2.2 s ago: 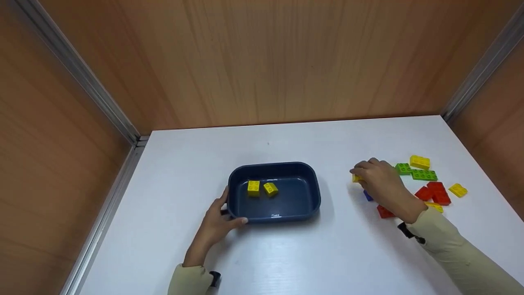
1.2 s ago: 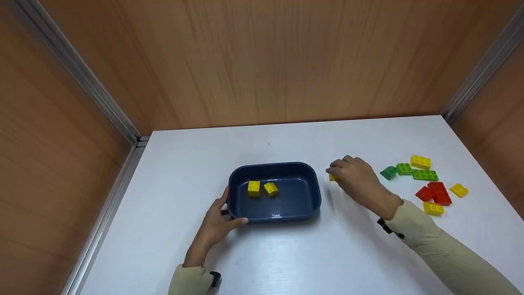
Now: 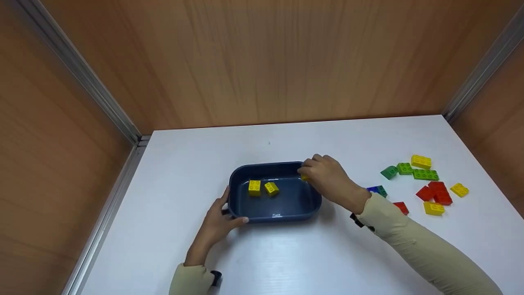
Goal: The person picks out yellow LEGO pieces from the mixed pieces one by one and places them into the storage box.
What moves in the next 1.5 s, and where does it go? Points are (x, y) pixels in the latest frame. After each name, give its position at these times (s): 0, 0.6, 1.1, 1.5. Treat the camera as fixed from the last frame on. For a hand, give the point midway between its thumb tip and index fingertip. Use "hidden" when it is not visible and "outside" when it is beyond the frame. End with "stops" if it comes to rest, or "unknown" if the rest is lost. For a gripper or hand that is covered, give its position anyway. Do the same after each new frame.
small yellow LEGO brick: (305, 177) (296, 180) (290, 183) hidden
right hand: (299, 177) (290, 180) (284, 181) unknown

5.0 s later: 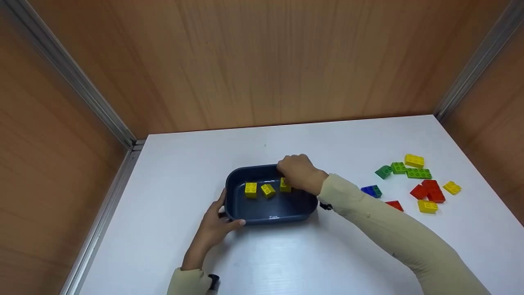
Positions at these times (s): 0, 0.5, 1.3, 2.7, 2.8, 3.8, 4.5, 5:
right hand: (280, 177) (289, 175) (319, 173) (368, 185) (372, 186) (404, 201) (421, 209) (422, 210)

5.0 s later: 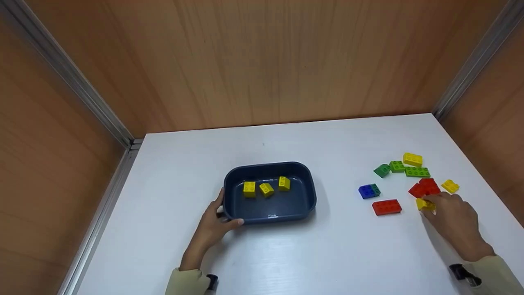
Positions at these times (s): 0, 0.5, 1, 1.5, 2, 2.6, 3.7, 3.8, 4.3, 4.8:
yellow rectangular LEGO brick: (425, 204) (425, 205) (424, 201) (410, 191) (389, 183) (367, 179) (336, 178) (334, 178) (321, 178) (308, 177)
right hand: (420, 208) (420, 206) (420, 203) (404, 193) (383, 186) (363, 181) (332, 180) (330, 180) (317, 180) (304, 178)

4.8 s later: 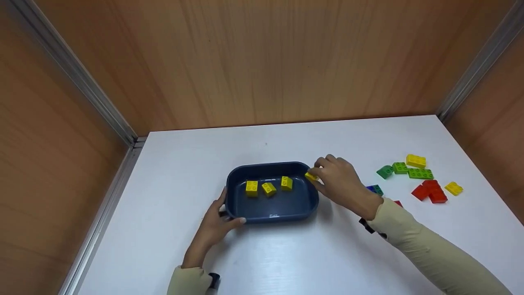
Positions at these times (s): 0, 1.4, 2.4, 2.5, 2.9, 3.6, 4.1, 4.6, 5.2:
yellow rectangular LEGO brick: (311, 176) (285, 178) (265, 189) (263, 191) (258, 197) (254, 204) stops
right hand: (306, 178) (283, 179) (261, 189) (259, 190) (254, 197) (246, 207) (242, 207) (245, 206) (263, 194)

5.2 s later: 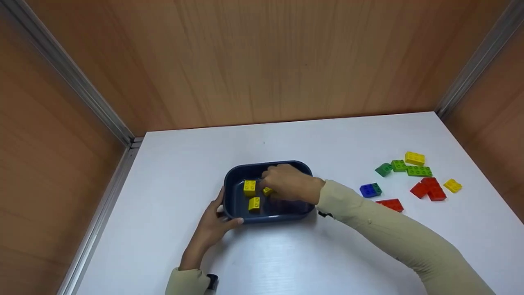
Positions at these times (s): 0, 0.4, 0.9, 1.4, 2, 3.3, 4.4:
right hand: (261, 194) (274, 187) (295, 181) (321, 175) (341, 176) (387, 167) unknown

